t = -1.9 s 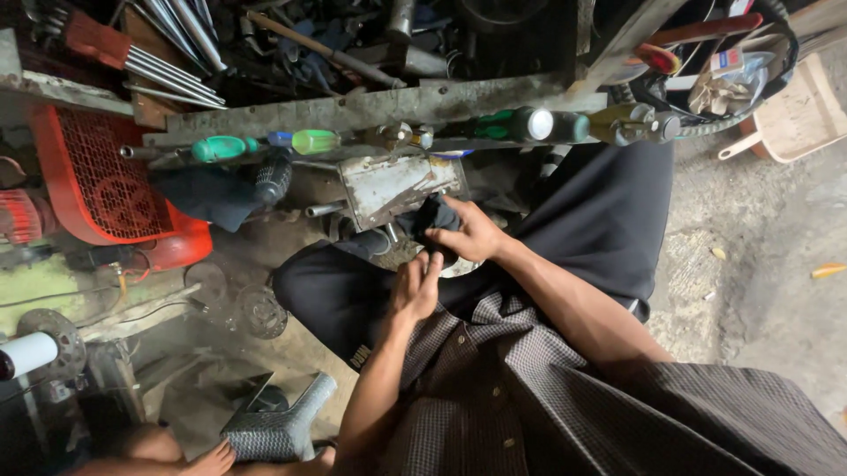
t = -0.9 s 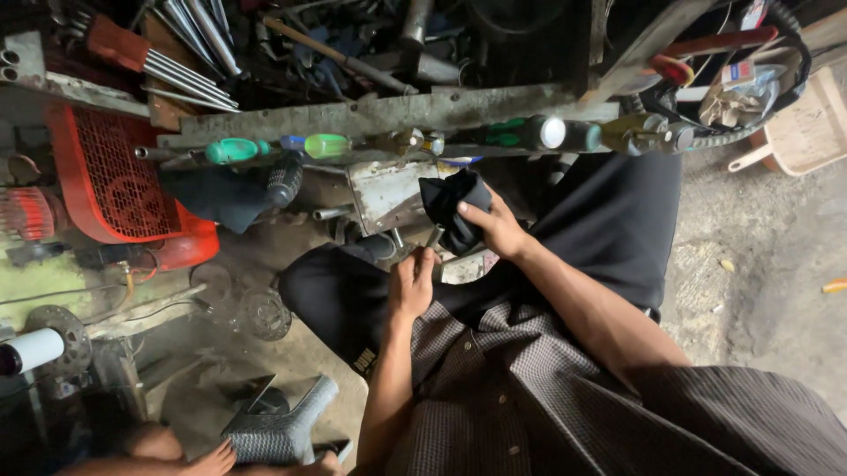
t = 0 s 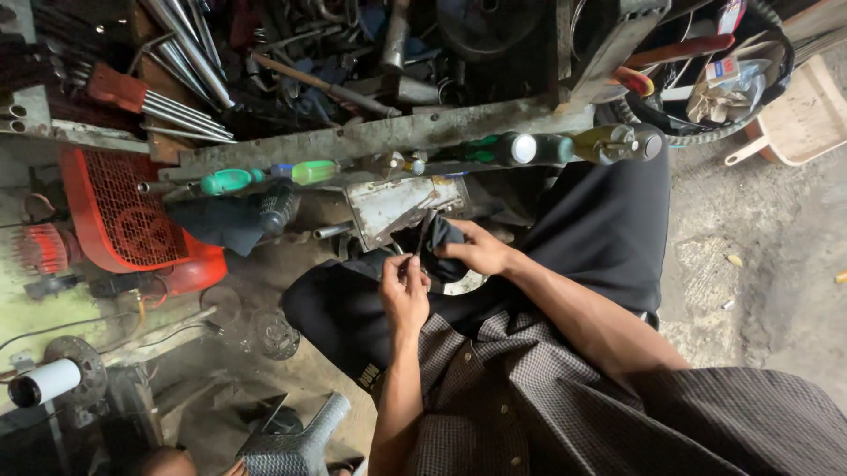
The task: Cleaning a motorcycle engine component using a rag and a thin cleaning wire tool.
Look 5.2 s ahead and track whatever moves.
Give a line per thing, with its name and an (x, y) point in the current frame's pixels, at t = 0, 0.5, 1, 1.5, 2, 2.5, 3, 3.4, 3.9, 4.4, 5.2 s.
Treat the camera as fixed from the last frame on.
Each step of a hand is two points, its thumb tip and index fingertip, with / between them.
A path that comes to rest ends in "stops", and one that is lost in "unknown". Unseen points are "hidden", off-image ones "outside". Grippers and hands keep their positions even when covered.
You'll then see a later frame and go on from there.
black rag: (441, 242) (441, 234) (439, 243) (448, 221) (437, 246) (435, 254) (433, 244) (450, 226) (439, 226) (443, 218) (424, 234)
thin silver metal tube: (422, 241) (429, 242) (433, 227) (436, 236) (424, 252) (398, 255) (411, 268) (421, 244) (428, 270) (433, 256) (400, 261)
left hand: (417, 259)/(415, 259) (421, 257)/(425, 262) (415, 262)/(428, 276) (419, 264)/(431, 281) (416, 269)/(403, 262) (388, 250)/(387, 248) (415, 268)/(412, 263) (417, 274)/(421, 276) (437, 271)/(440, 271) (435, 277)/(432, 276) (398, 273)/(391, 264)
right hand: (439, 253)/(430, 241) (438, 236)/(433, 232) (440, 237)/(434, 236) (456, 219)/(444, 209) (429, 264)/(427, 252) (438, 270)/(431, 241) (424, 267)/(422, 236) (445, 214)/(443, 206) (437, 232)/(434, 218) (435, 222)/(439, 215) (427, 252)/(423, 226)

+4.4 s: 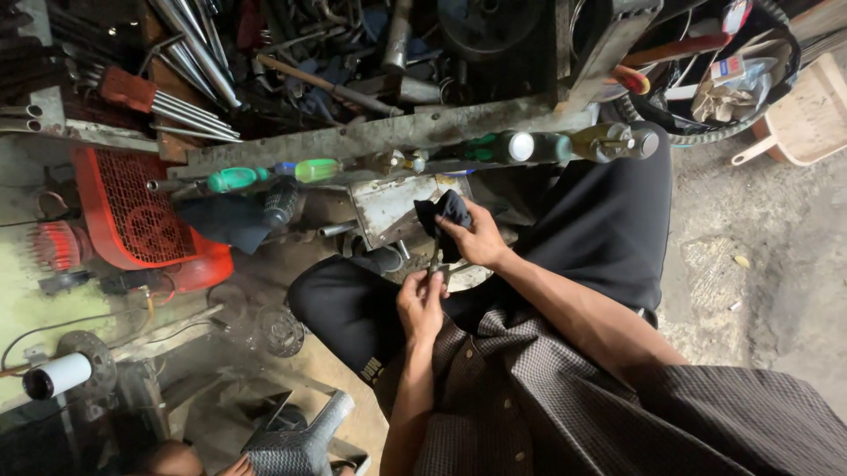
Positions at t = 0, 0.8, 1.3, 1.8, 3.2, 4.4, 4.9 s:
black rag: (446, 216) (427, 231) (430, 239) (423, 257) (441, 240) (424, 273) (428, 262)
thin silver metal tube: (435, 254) (403, 258) (401, 255) (397, 259) (401, 233) hidden (399, 260)
left hand: (438, 275)/(435, 274) (401, 270)/(394, 261) (388, 268)/(382, 256) (398, 262)/(392, 251) (384, 264)/(398, 266) (404, 261)/(400, 281) (388, 247)/(384, 255)
right hand: (439, 219)/(442, 212) (430, 250)/(426, 223) (438, 251)/(435, 228) (426, 278)/(413, 247) (439, 237)/(443, 226) (427, 294)/(420, 267) (424, 282)/(422, 270)

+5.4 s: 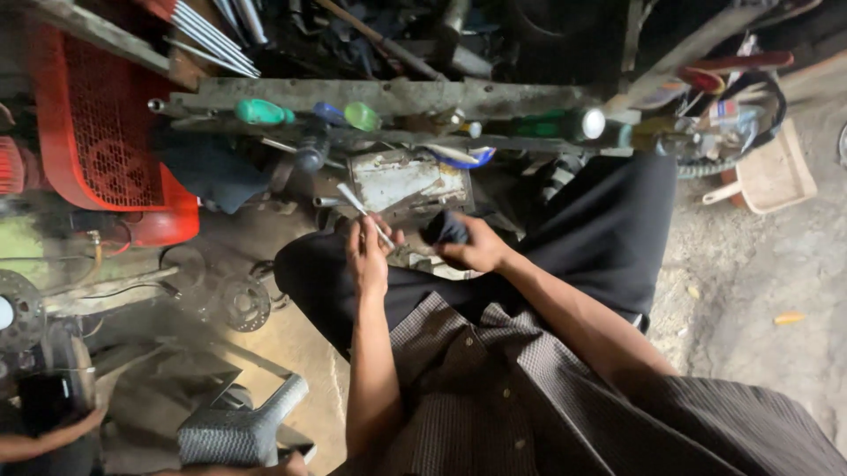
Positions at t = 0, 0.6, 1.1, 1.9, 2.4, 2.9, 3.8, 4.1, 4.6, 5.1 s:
black rag: (445, 230) (482, 215) (498, 205) (481, 247) (529, 190) (489, 211) (486, 216) (491, 224) (501, 219) (498, 224)
thin silver metal tube: (365, 216) hidden hidden (464, 253) (470, 229) (466, 230) (458, 232) (468, 237) (473, 237) (469, 250)
left hand: (367, 220)/(379, 219) (470, 249)/(473, 262) (448, 248)/(442, 250) (465, 253)/(464, 256) (454, 230)/(456, 249) (464, 237)/(467, 256) (447, 238)/(450, 254) (449, 242)/(450, 261) (451, 244)/(454, 264) (454, 247)/(457, 265)
right hand: (440, 250)/(437, 235) (463, 216)/(467, 204) (483, 221)/(497, 202) (485, 257)/(468, 230) (514, 192)/(519, 186) (476, 202)/(478, 188) (478, 221)/(477, 211) (486, 221)/(481, 209) (493, 205)/(490, 196) (494, 230)/(491, 218)

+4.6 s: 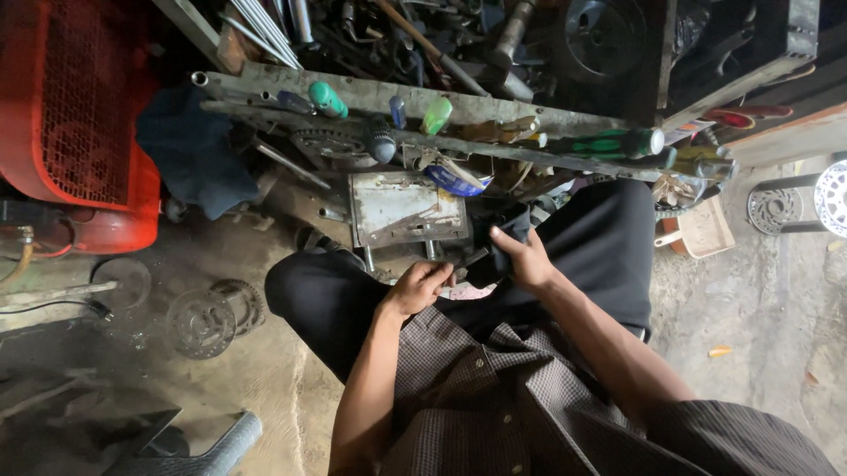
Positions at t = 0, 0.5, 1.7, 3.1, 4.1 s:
black rag: (499, 245) (496, 250) (509, 224) (465, 262) (456, 258)
thin silver metal tube: (471, 260) (465, 274) (453, 252) (442, 247) (417, 229)
left hand: (449, 266)/(450, 287) (450, 270)/(451, 288) (438, 264)/(439, 270) (449, 253)/(450, 243) (429, 238)/(430, 229)
right hand: (495, 230)/(488, 223) (493, 255)/(488, 244) (499, 238)/(504, 209) (461, 277)/(453, 236) (449, 267)/(445, 236)

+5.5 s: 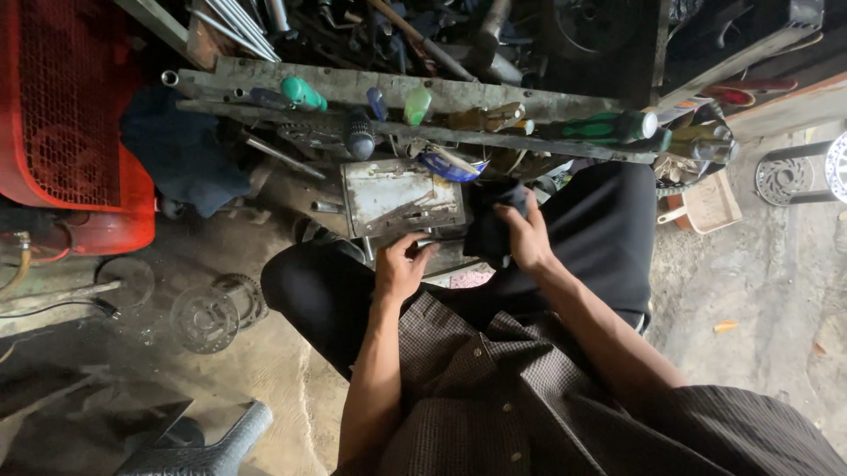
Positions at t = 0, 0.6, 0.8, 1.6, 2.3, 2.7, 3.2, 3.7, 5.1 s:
black rag: (494, 218) (442, 249) (445, 247) (446, 242) (440, 238) (461, 230) (436, 247) (462, 222) (448, 232)
thin silver metal tube: (441, 242) (423, 238) (425, 238) (427, 232) (415, 227) (398, 233) (403, 234) (409, 237) (392, 225)
left hand: (436, 246)/(429, 236) (428, 238)/(416, 244) (431, 243)/(430, 228) (432, 235)/(424, 227) (415, 230)/(407, 221) (371, 227)/(372, 220) (392, 228)/(395, 220) (376, 222)/(379, 214) (392, 228)/(397, 223)
right hand: (503, 206)/(505, 190) (434, 267)/(424, 239) (439, 263)/(436, 249) (438, 255)/(443, 242) (440, 252)/(445, 231) (455, 237)/(454, 224) (430, 265)/(427, 240) (467, 201)/(459, 199) (439, 234)/(438, 218)

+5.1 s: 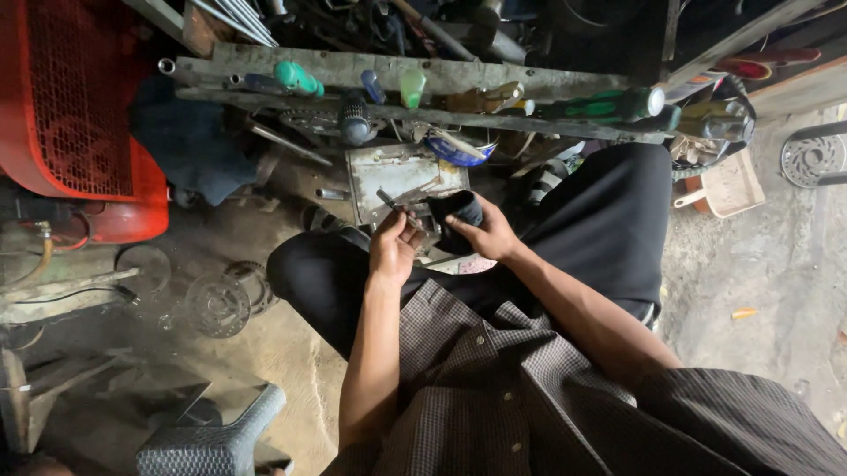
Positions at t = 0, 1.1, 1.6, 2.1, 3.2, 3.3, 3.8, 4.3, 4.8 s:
black rag: (457, 218) (455, 232) (455, 229) (454, 231) (457, 224) (456, 223) (469, 218) (458, 225) (472, 209)
thin silver metal tube: (401, 212) (411, 210) (418, 211) (418, 213) (433, 215) (433, 214) (403, 206) (424, 213) (434, 228)
left hand: (401, 215)/(406, 210) (420, 215)/(418, 206) (426, 216)/(424, 206) (427, 216)/(430, 210) (442, 218)/(442, 212) (442, 218)/(441, 211) (412, 211)/(406, 201) (412, 206)/(410, 190) (410, 207)/(414, 196)
right hand: (447, 221)/(447, 204) (457, 225)/(451, 216) (453, 223)/(447, 210) (447, 233)/(443, 218) (444, 238)/(442, 225) (442, 234)/(441, 226) (473, 206)/(468, 196) (453, 237)/(446, 218) (482, 198)/(464, 198)

